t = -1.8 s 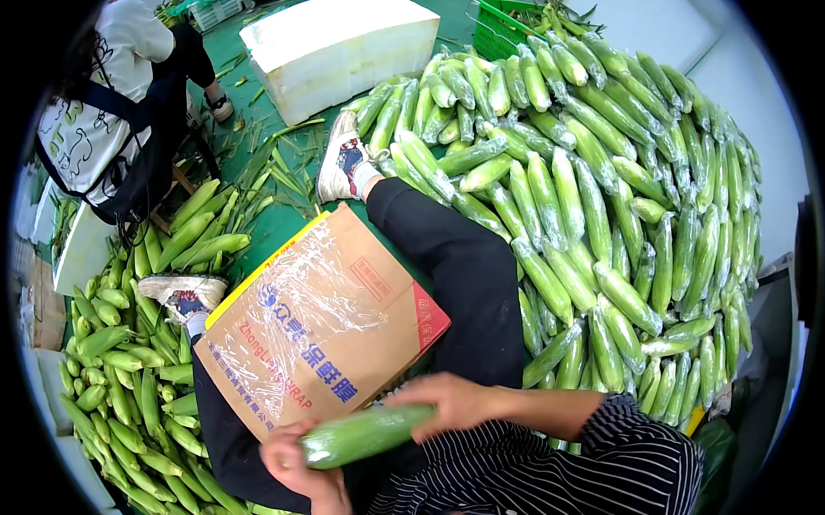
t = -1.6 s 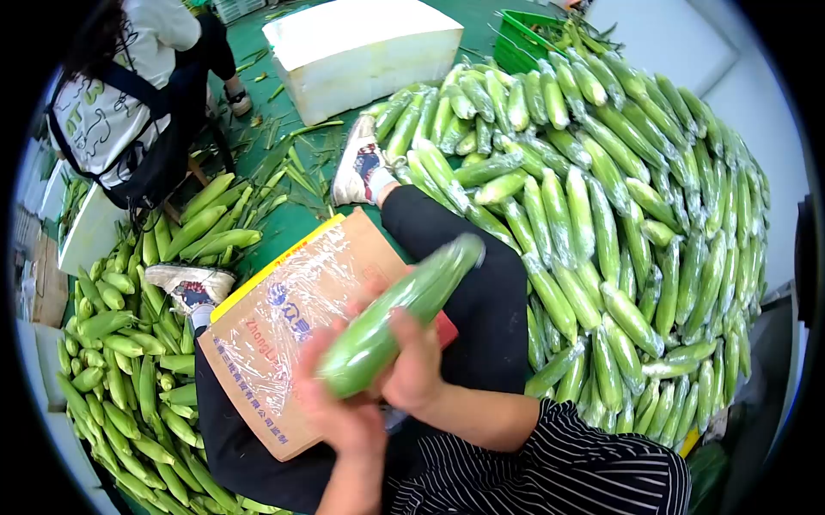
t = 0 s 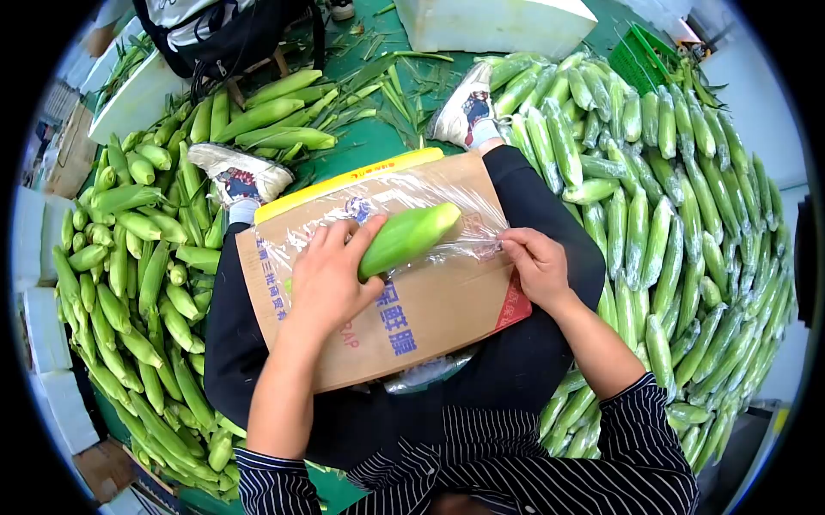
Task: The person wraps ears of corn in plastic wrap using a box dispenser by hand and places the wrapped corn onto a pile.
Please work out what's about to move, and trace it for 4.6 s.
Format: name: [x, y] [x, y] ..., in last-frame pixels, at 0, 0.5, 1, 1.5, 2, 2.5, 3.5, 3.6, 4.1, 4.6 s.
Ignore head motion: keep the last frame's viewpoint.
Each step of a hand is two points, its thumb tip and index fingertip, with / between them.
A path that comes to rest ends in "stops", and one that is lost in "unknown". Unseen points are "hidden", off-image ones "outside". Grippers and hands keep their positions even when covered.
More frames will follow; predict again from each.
ear of corn: [384, 247] [331, 240] [335, 340] [295, 263] [430, 406] [441, 439] [582, 135] [584, 141] [584, 141] hidden
clear plastic wrap: [419, 219] [337, 246] [354, 247] [326, 230] [363, 279] [370, 249] [370, 249] [370, 249] [370, 249] [361, 246]
left hand: [371, 285]/[381, 222] [314, 310]/[294, 289] [382, 335]/[358, 302] [348, 250]/[347, 217] [429, 412]/[431, 377] [408, 455]/[380, 410] [315, 420]/[296, 419] [310, 424]/[290, 424] [291, 443]/[268, 446] [223, 465]/[178, 462]
right hand: [504, 245]/[500, 235] [406, 242]/[379, 197] [415, 336]/[392, 283] [371, 269]/[364, 220] [368, 263]/[337, 223] [476, 449]/[459, 409] [572, 160]/[578, 148] [580, 163]/[585, 155] [582, 179]/[578, 176] [474, 275]/[458, 257]

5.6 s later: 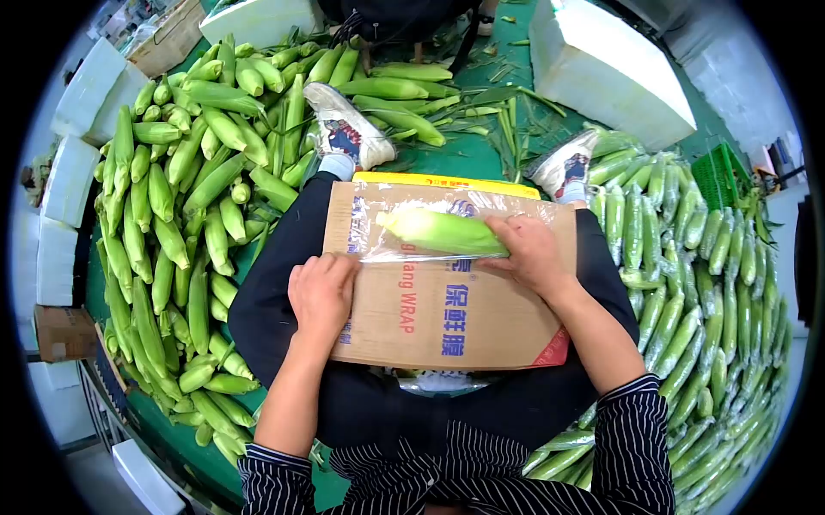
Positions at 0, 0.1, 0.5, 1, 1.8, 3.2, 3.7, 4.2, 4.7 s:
ear of corn: [445, 233] [447, 251] [454, 305] [459, 251] [446, 443] hidden hidden hidden hidden
ear of corn: [273, 188] [273, 188] [273, 188] [273, 188] [273, 188] [274, 190] [287, 193] [456, 240] [442, 238]
clear plastic wrap: [432, 225] [438, 230] [458, 250] [488, 234] [444, 234] [444, 234] [444, 234] [458, 237] [441, 243]
left hand: [355, 270]/[350, 261] [337, 267]/[338, 263] [435, 304]/[420, 286] [442, 257]/[473, 230] [408, 455]/[427, 435] [288, 188]/[274, 179] [216, 198]/[252, 175] [435, 220]/[422, 216] [373, 296]/[374, 262]
right hand: [485, 264]/[487, 223] [484, 276]/[486, 232] [475, 315]/[492, 273] [465, 277]/[470, 259] [446, 322]/[449, 271] [598, 309]/[600, 299] [544, 332]/[549, 286] [537, 291]/[536, 278] [475, 273]/[479, 226]

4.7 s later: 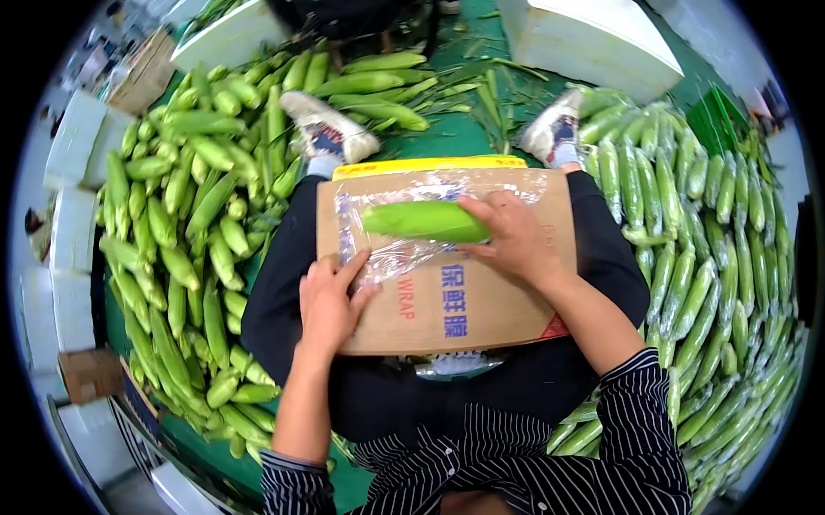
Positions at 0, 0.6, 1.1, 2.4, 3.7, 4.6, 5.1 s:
ear of corn: [428, 220] [450, 256] [429, 202] [574, 332] hidden hidden hidden
ear of corn: hidden hidden hidden hidden [284, 160] [445, 230] [446, 239]
clear plastic wrap: [432, 225] [449, 209] [439, 186] [449, 201] stops
left hand: [369, 288]/[365, 254] [443, 247]/[433, 214] [455, 224]/[481, 192] [463, 421]/[475, 367] [300, 176]/[280, 164] [432, 257]/[444, 217] [450, 248]/[457, 218]
right hand: [467, 251]/[462, 203] [459, 273]/[459, 219] [463, 245]/[474, 209] [609, 288]/[576, 265] [614, 276]/[615, 272] [525, 263]/[529, 231] [481, 271]/[475, 218]

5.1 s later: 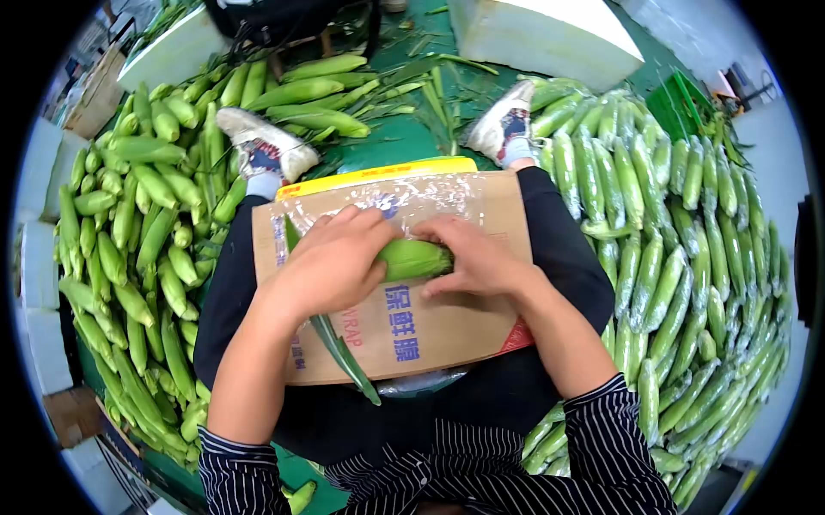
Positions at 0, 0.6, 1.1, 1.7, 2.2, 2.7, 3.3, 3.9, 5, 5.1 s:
ear of corn: [384, 261] [370, 269] [363, 254] [373, 253] [372, 249] [388, 240] [378, 227] [373, 327] [427, 286] [433, 305]
long dark green corn leaf: [330, 337] [343, 323] [329, 308] [317, 328] [280, 336] [261, 330] stops
clear plastic wrap: [400, 212] [400, 212] [400, 212] [400, 212] [400, 212] [388, 221] [372, 210] [383, 249] [402, 232] [405, 239]
left hand: [389, 272]/[394, 238] [421, 256]/[413, 248] [120, 291]/[116, 277] [322, 376]/[317, 348] [335, 357]/[320, 312] [411, 243]/[407, 211] [378, 237]/[374, 211] [307, 337]/[308, 322] [386, 316]/[398, 267] [397, 344]/[399, 297]
right hand: [427, 292]/[416, 234] [434, 280]/[428, 246] [423, 261]/[427, 244] [433, 250]/[427, 234] [435, 251]/[436, 230] [465, 283]/[469, 225] [397, 253]/[393, 206] [418, 354]/[393, 304] [398, 253]/[383, 220] [395, 259]/[372, 219]

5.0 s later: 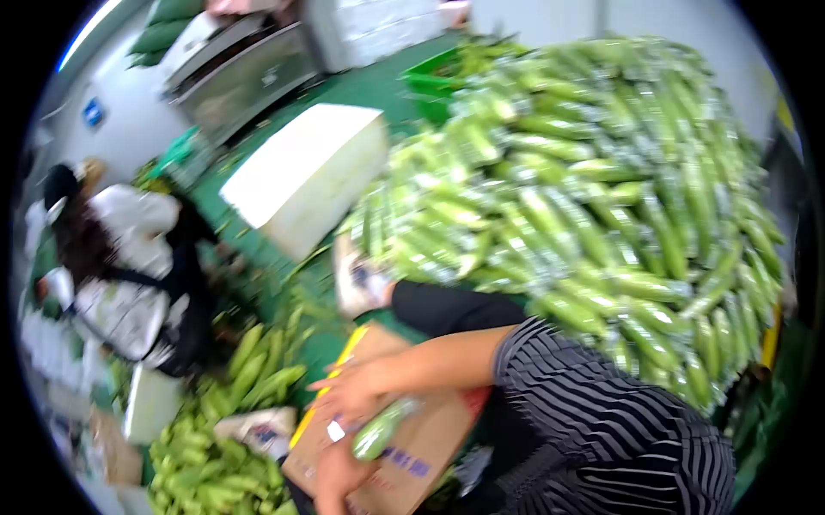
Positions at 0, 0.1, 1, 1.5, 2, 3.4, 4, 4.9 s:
ear of corn: [383, 429] [394, 435] outside [424, 390] hidden hidden hidden hidden
ear of corn: hidden hidden hidden hidden hidden [332, 426] [379, 456] [407, 443]
clear plastic wrap: [355, 412] [360, 413] [352, 437] [352, 437] [352, 437] [349, 437] [355, 426] [366, 436]
left hand: [377, 462]/[359, 434] [393, 471]/[374, 448] outside [451, 455]/[406, 437] outside [369, 490]/[341, 480] [381, 465]/[355, 456] [415, 470]/[395, 447]
right hand: [350, 429]/[333, 418] [357, 431]/[331, 422] outside/[494, 508] [419, 425]/[409, 385] [482, 174]/[476, 159] [371, 411]/[337, 397] [401, 446]/[368, 426] [357, 432]/[326, 418]

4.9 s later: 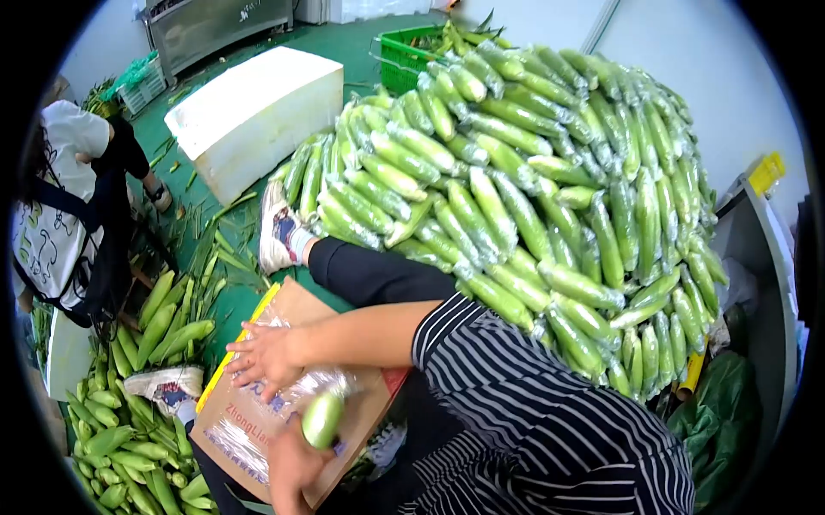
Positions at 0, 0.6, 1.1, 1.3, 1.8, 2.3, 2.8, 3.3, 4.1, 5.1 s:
ear of corn: [322, 418] [380, 487] [365, 223] [416, 116] hidden hidden hidden hidden hidden hidden
ear of corn: hidden hidden hidden hidden [178, 460] [143, 439] [256, 371] [260, 402] [270, 389] [351, 424]
clear plastic wrap: [277, 406] [261, 386] [261, 386] [261, 386] [261, 386] [261, 386] [261, 386] [254, 391] [250, 384] [265, 378]
left hand: [331, 449]/[309, 422] [334, 512]/[308, 501] [357, 426]/[324, 403] [267, 491]/[255, 484] [193, 456]/[188, 469] [166, 453]/[138, 445] [267, 388]/[239, 357] [232, 479]/[223, 470] [276, 411]/[255, 389] [283, 501]/[273, 465]
right hand: [268, 401]/[235, 383] [425, 478]/[398, 463] [353, 237]/[375, 180] [421, 137]/[421, 106] [383, 290]/[372, 283] [341, 360]/[309, 345] [272, 358]/[256, 335] [298, 395]/[264, 370] [255, 375]/[245, 363] [388, 360]/[362, 360]

